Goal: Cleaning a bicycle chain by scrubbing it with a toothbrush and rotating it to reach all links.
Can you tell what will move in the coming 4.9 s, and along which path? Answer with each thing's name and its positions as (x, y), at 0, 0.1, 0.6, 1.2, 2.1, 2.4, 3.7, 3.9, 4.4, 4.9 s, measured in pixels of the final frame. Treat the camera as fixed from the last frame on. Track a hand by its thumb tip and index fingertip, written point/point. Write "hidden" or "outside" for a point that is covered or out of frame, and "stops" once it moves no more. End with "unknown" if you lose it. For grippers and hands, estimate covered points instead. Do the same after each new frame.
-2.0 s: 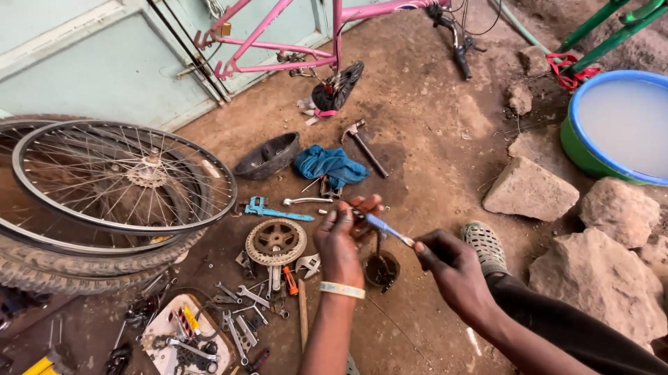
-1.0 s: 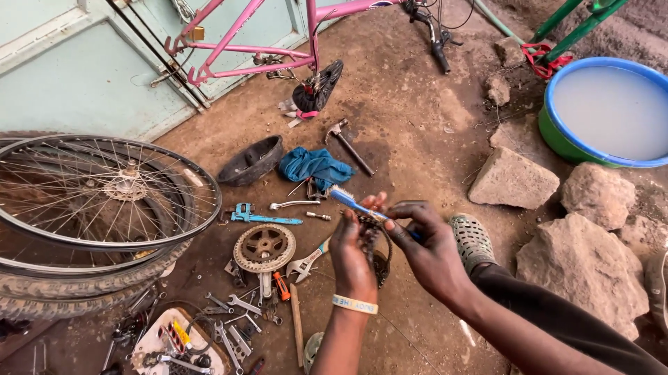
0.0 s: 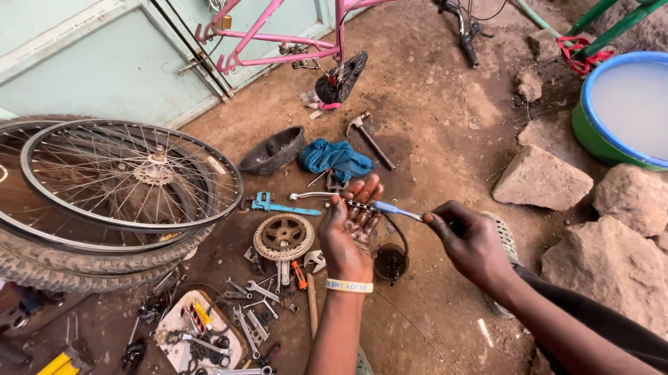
blue toothbrush: (411, 216) (408, 212) (403, 218) (411, 219) (407, 200) (427, 237) (453, 225) (411, 218) (411, 222) (411, 224)
bicycle chain: (373, 210) (373, 208) (400, 220) (373, 206) (384, 211) (356, 211) (367, 205) (386, 213) (398, 219) (381, 214)
left hand: (339, 194)/(365, 184) (341, 194)/(367, 185) (360, 197)/(386, 190) (327, 190)/(354, 180) (365, 197)/(383, 193) (330, 190)/(352, 186) (342, 188)/(357, 189) (353, 189)/(373, 192) (360, 190)/(383, 188) (346, 191)/(371, 187)
right hand: (424, 215)/(425, 223) (423, 215)/(423, 222) (417, 217)/(417, 225) (427, 224)/(428, 226) (420, 213)/(421, 209) (438, 241)/(441, 237) (471, 237)/(464, 236) (421, 227)/(422, 235) (422, 222)/(419, 232) (422, 229)/(421, 238)

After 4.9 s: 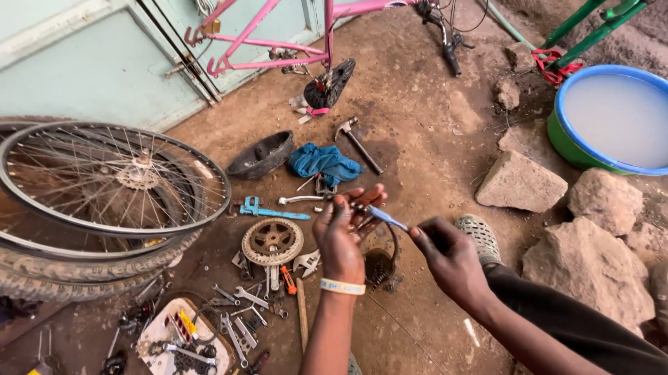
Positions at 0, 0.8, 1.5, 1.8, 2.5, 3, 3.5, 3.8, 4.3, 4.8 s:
blue toothbrush: (403, 227) (397, 219) (390, 221) (390, 214) (396, 223) (407, 213) (404, 204) (402, 207) (411, 262) hidden
bicycle chain: (374, 217) (375, 211) (374, 214) (387, 219) (390, 224) (380, 213) (396, 215) (395, 213) (368, 211) (356, 209)
left hand: (340, 195)/(364, 191) (329, 192)/(351, 182) (334, 192)/(357, 178) (354, 195)/(379, 183) (354, 192)/(381, 184) (332, 189)/(356, 176) (358, 202)/(376, 191) (364, 198)/(385, 190) (340, 192)/(362, 185) (331, 189)/(353, 185)
right hand: (413, 231)/(413, 240) (409, 225)/(399, 235) (401, 226)/(401, 237) (400, 222)/(401, 232) (407, 230)/(409, 241) (416, 221)/(405, 231) (413, 215)/(409, 222) (413, 216)/(409, 221) (417, 270)/(418, 267) (386, 260)/(395, 255)

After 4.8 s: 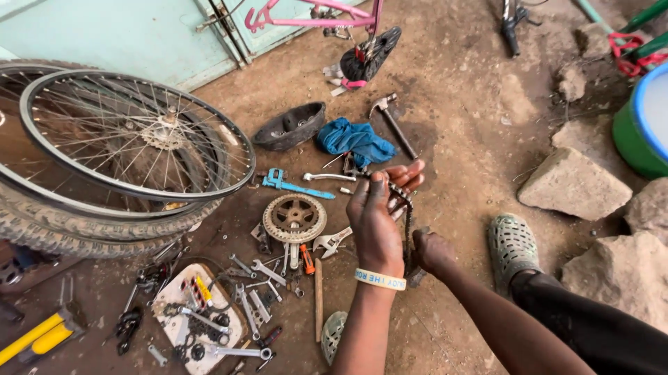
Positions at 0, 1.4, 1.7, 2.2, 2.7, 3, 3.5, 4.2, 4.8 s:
blue toothbrush: hidden (454, 219) (455, 222) (461, 211) (449, 202) (441, 220) (444, 217) (452, 218) (471, 195)
bicycle chain: (403, 196) (452, 219) (437, 210) (438, 205) (438, 209) (423, 206) (431, 209) (434, 203) (453, 198)
left hand: (377, 170)/(403, 167) (421, 187)/(449, 182) (407, 183)/(430, 180) (393, 173)/(419, 165) (397, 179)/(420, 165) (380, 171)/(406, 154) (400, 177)/(432, 172) (391, 175)/(422, 154) (413, 185)/(441, 173)
right hand: (409, 251)/(419, 247) (464, 228)/(474, 244) (462, 236)/(466, 249) (469, 228)/(459, 233) (458, 216)/(455, 222) (452, 230)/(452, 238) (451, 227)/(458, 241) (456, 226)/(448, 235) (478, 205)/(468, 210)

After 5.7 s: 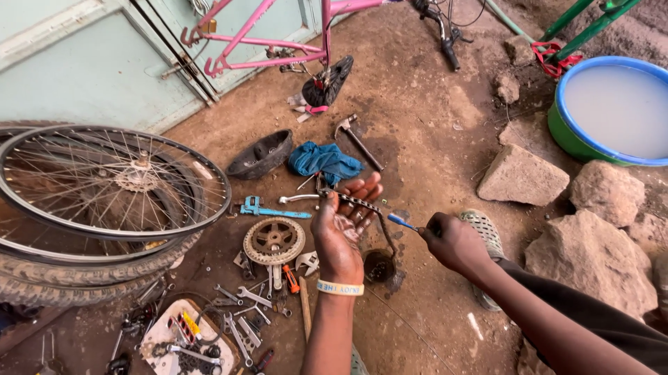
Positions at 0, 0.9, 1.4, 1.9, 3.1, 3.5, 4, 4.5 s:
blue toothbrush: (414, 229) (391, 269) (409, 250) (440, 218) (423, 224) (425, 228) (407, 207) (409, 230)
bicycle chain: (372, 207) (347, 204) (353, 207) (361, 207) (382, 203) (383, 205) (402, 210) (378, 210)
left hand: (333, 191)/(360, 182) (319, 189)/(346, 182) (326, 191)/(352, 185) (332, 186)/(354, 182) (352, 189)/(379, 179) (345, 189)/(372, 179) (378, 193)/(390, 179) (352, 191)/(372, 176)
right hand: (420, 237)/(427, 240) (398, 271)/(404, 265) (405, 271)/(410, 264) (463, 227)/(455, 225) (430, 232)/(434, 241) (437, 235)/(440, 244) (417, 213)/(413, 221) (417, 237)/(418, 243)

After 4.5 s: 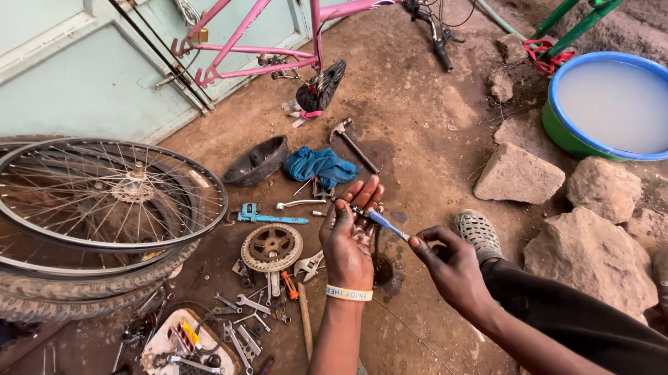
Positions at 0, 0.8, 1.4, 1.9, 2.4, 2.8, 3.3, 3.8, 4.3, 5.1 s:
blue toothbrush: (402, 234) (399, 230) (399, 219) (409, 200) (403, 259) (407, 260) (412, 260) (402, 220) (420, 242) (427, 254)
bicycle chain: (368, 217) (381, 218) (384, 217) (388, 223) (364, 221) (362, 222) (365, 219) (388, 220) stops
left hand: (342, 199)/(362, 182) (352, 195)/(376, 181) (343, 200)/(362, 179) (349, 197)/(375, 181) (326, 195)/(352, 181) (326, 195)/(354, 179) (342, 197)/(356, 177) (361, 200)/(382, 183) (356, 196)/(388, 180) (345, 198)/(376, 183)
right hand: (410, 241)/(412, 247) (406, 237)/(408, 246) (406, 229)/(402, 234) (422, 206)/(417, 211) (415, 269)/(417, 266) (388, 276)/(394, 273) (427, 256)/(425, 252) (415, 232)/(417, 241) (427, 247)/(434, 258) (436, 260)/(439, 272)

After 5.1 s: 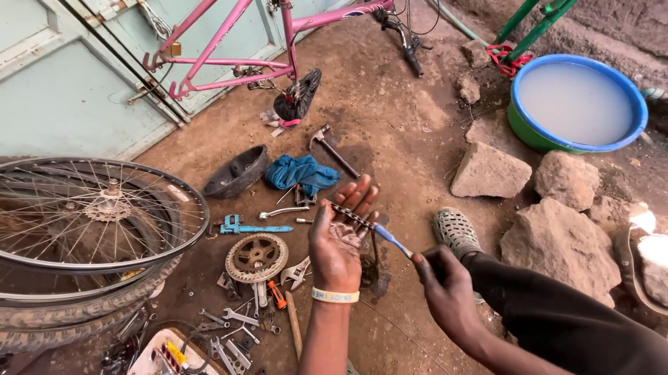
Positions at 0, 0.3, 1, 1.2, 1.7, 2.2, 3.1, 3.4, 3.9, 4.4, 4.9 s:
blue toothbrush: (407, 252) (388, 220) (377, 231) (376, 231) (373, 230) (382, 243) (370, 255) (363, 239) (369, 237) (387, 261) (391, 274)
bicycle chain: (364, 222) (376, 225) (358, 224) (360, 225) (362, 225) (340, 214) (345, 224) (352, 225) (346, 223) (335, 222) (338, 225)
left hand: (324, 201)/(353, 186) (335, 205)/(359, 187) (320, 204)/(346, 185) (324, 205)/(354, 188) (317, 203)/(369, 189) (292, 203)/(345, 181) (291, 208)/(341, 185) (305, 210)/(356, 191) (299, 211)/(346, 189) (274, 207)/(328, 184) (278, 207)/(326, 184)
right hand: (415, 257)/(419, 268) (396, 231)/(393, 237) (386, 237)/(387, 242) (385, 237)/(387, 242) (384, 239)/(391, 248) (391, 249)/(395, 257) (380, 260)/(384, 271) (375, 246)/(378, 253) (379, 245)/(383, 254) (394, 265)/(395, 280) (398, 273)/(396, 277)

